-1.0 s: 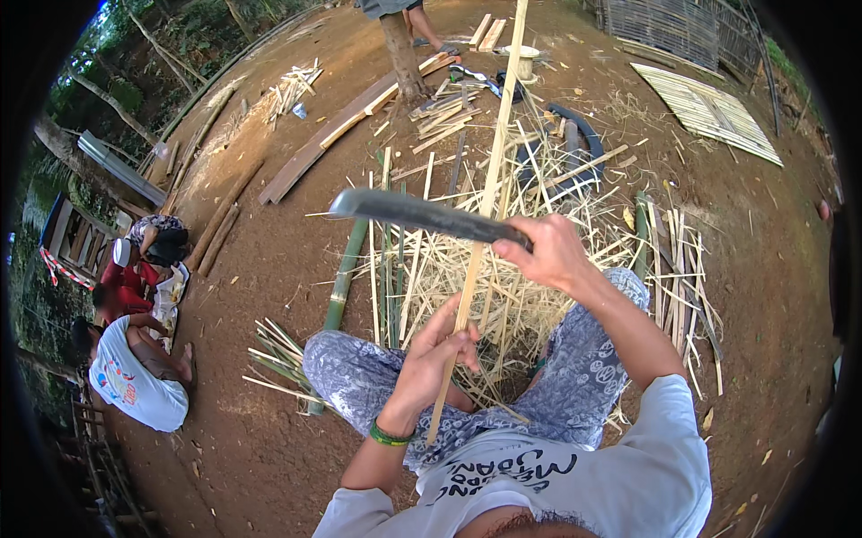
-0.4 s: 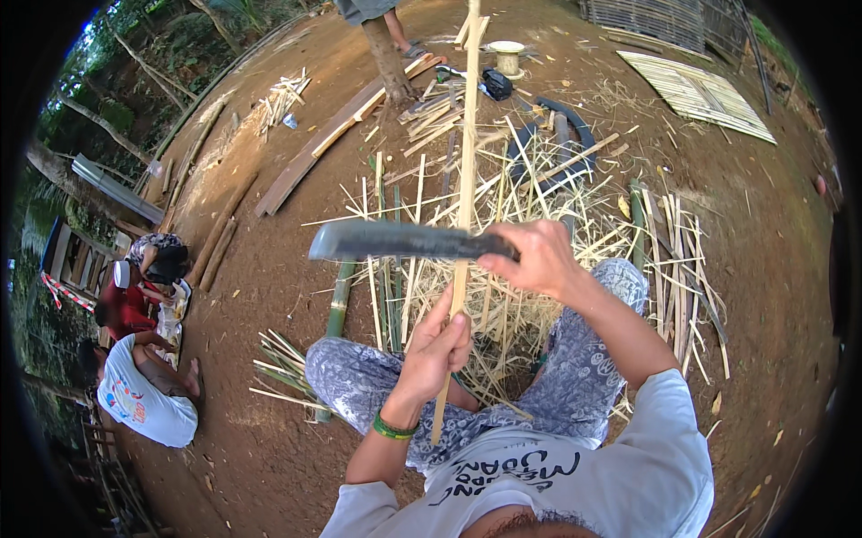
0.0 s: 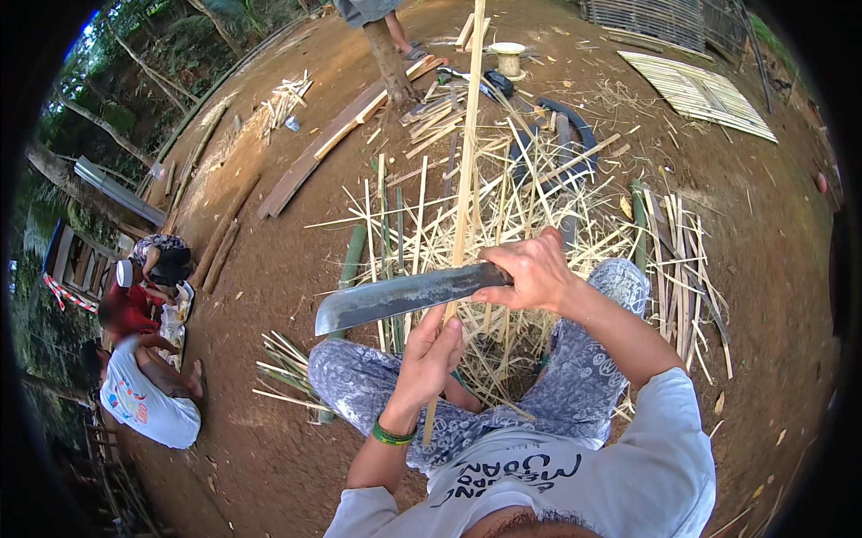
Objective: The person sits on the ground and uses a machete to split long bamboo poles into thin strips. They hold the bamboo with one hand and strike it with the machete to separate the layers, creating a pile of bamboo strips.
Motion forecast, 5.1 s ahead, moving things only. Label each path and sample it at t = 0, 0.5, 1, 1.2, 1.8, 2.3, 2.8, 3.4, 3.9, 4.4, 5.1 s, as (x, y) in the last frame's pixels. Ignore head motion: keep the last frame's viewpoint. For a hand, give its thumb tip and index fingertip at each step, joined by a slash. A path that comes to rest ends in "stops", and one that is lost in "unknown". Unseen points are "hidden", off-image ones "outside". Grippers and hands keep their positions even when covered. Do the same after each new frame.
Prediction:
machete with dark steel blade: (420, 289) (546, 90) (516, 116) (517, 114) (456, 211) (415, 263) (412, 253) (419, 224) (420, 243) (442, 173) (411, 246)
long pale bamboo strip: (463, 208) (481, 242) (497, 238) (489, 223) (466, 197) (473, 198) (469, 184) (452, 203) (469, 212) (476, 243) (472, 217)
left hand: (456, 323)/(453, 286) (450, 385)/(449, 351) (459, 379)/(467, 347) (460, 336)/(474, 305) (437, 254)/(465, 243) (412, 253)/(469, 263) (425, 256)/(465, 275) (457, 306)/(462, 275) (459, 303)/(455, 267) (453, 351)/(456, 309) (470, 266)/(465, 222)
right hand: (473, 302)/(490, 262) (565, 150)/(558, 167) (497, 188)/(508, 202) (484, 185)/(491, 200) (503, 256)/(501, 224) (470, 285)/(477, 240) (471, 271)/(477, 220) (490, 229)/(498, 196) (479, 257)/(495, 221) (503, 205)/(516, 188) (472, 270)/(487, 236)

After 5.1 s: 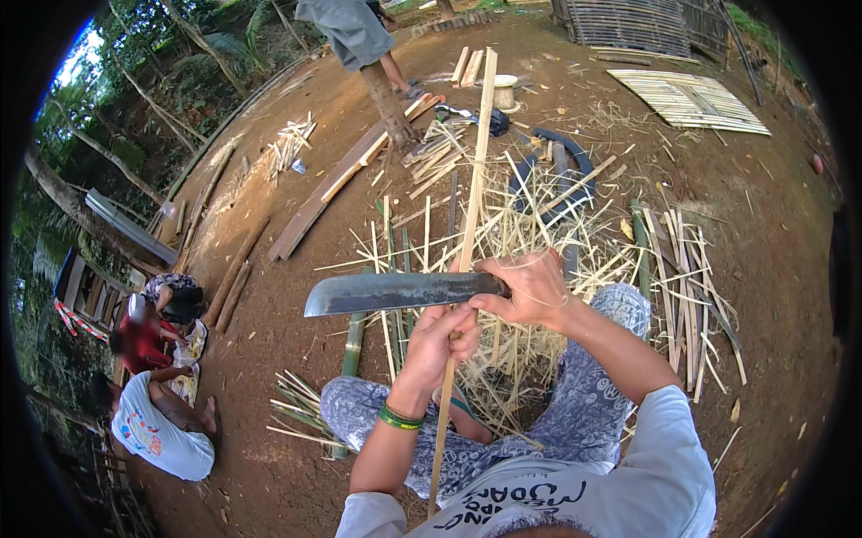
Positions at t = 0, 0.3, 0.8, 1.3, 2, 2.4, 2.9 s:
machete with dark steel blade: (411, 289) (414, 292) (418, 288) (445, 228) (421, 261) (423, 259) (426, 284)
long pale bamboo strip: (466, 258) (464, 256) (464, 249) (470, 297) (461, 297) (460, 289) (455, 302)
left hand: (466, 305)/(461, 264) (467, 313)/(456, 271) (461, 315)/(458, 280) (466, 357)/(458, 313) (461, 334)/(465, 300) (470, 324)/(466, 286) (463, 320)/(462, 286)
right hand: (468, 309)/(483, 275) (471, 300)/(489, 268) (471, 299)/(490, 268) (498, 250)/(516, 234) (479, 285)/(497, 258) (479, 289)/(495, 265) (481, 297)/(505, 269)

